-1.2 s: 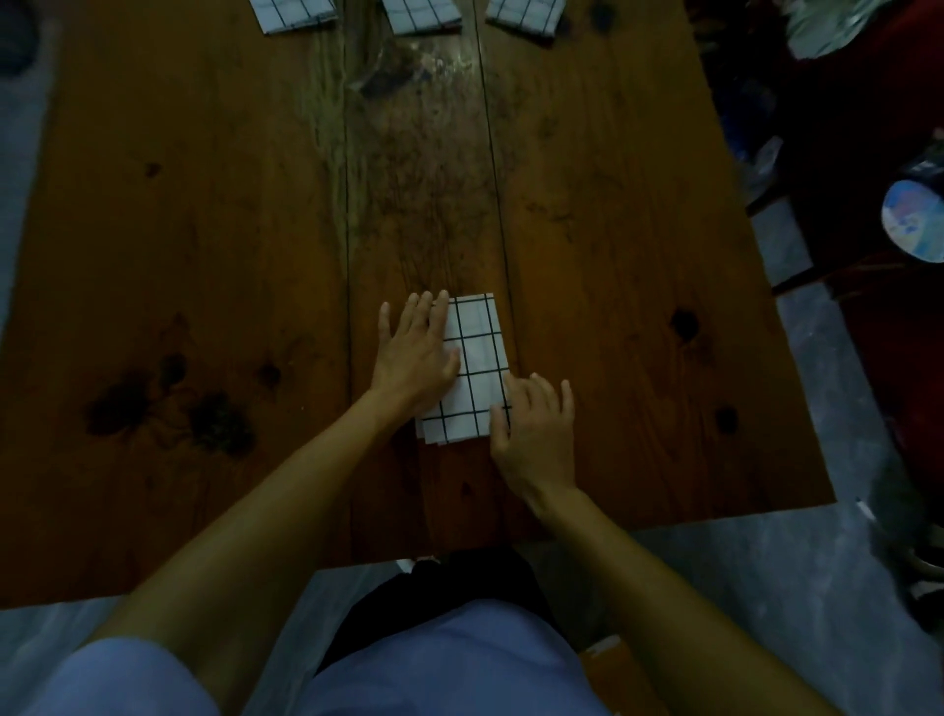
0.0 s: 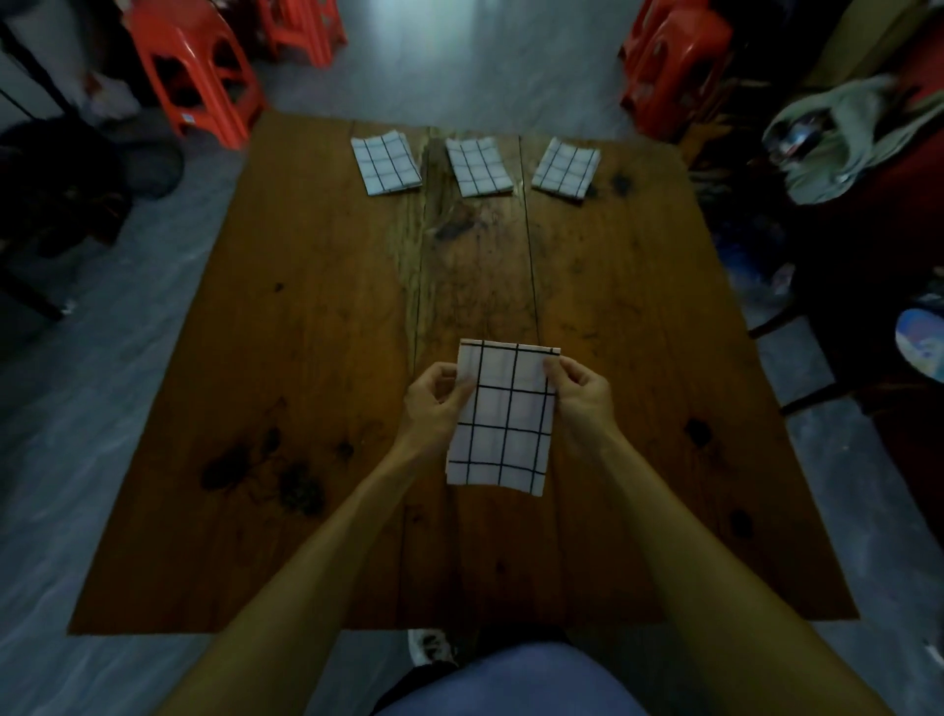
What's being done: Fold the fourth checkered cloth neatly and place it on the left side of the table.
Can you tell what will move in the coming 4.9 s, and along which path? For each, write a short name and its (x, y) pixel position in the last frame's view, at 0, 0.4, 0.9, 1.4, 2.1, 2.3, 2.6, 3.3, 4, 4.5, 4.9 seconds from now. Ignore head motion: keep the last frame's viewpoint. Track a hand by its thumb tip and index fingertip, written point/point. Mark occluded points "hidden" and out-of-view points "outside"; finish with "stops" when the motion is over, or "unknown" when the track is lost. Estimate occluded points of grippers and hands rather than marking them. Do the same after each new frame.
white checkered cloth: (503, 416) (513, 397) (618, 405) outside outside outside outside (898, 167) (725, 91) (647, 59) (645, 43)
left hand: (472, 374)/(473, 374) (476, 364)/(478, 361) (591, 395)/(586, 377) outside outside outside outside (935, 144)/(922, 139) (729, 79)/(722, 73) (660, 46)/(651, 39) (668, 24)/(664, 16)
right hand: (545, 357)/(538, 358) (548, 372)/(553, 366) (661, 409)/(679, 379) outside outside outside outside outside (756, 62)/(753, 45) (672, 25)/(662, 13) (658, 9)/(647, 3)

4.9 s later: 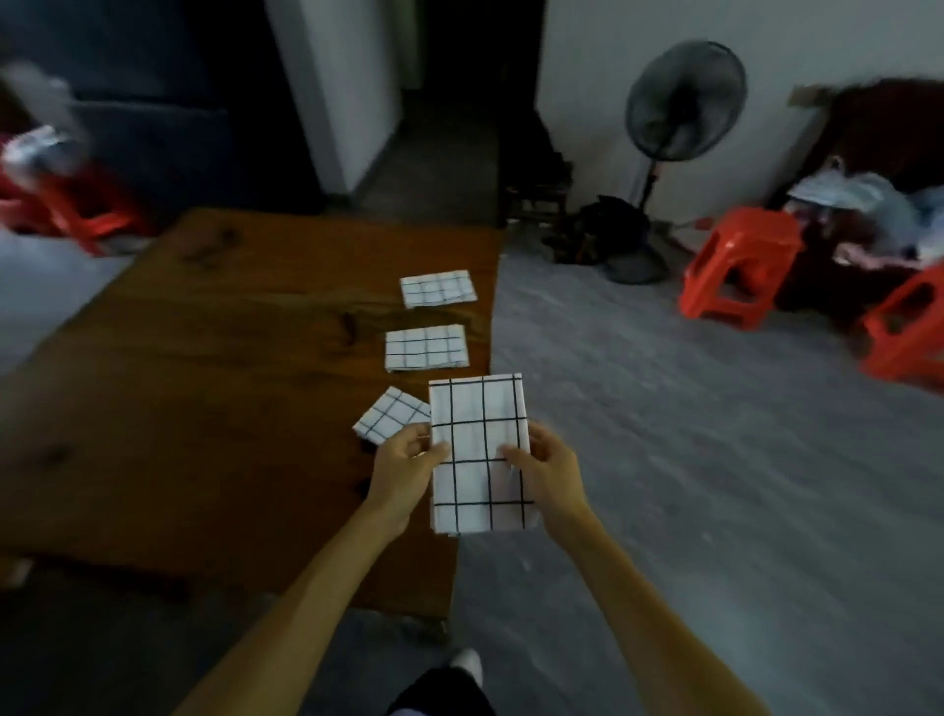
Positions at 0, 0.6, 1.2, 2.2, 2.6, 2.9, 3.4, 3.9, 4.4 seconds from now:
white checkered cloth: (481, 453) (394, 484) (380, 504) (387, 510) stops
white checkered cloth: (394, 418) (394, 418) (394, 418) (409, 424) (412, 421) (411, 423) (414, 414) stops
left hand: (449, 442)/(450, 424) (357, 499)/(354, 491) (355, 524)/(346, 523) (375, 530)/(351, 535) (408, 428)/(378, 433) (404, 432)/(378, 437) (413, 424)/(391, 429) (424, 353)/(401, 363) (423, 346)/(401, 355)
right hand: (505, 447)/(505, 423) (399, 451)/(398, 438) (381, 468)/(377, 466) (412, 437)/(399, 428) (422, 403)/(417, 393) (415, 402)/(403, 392) (415, 389)/(399, 381) (423, 332)/(411, 323) (436, 326)/(422, 319)

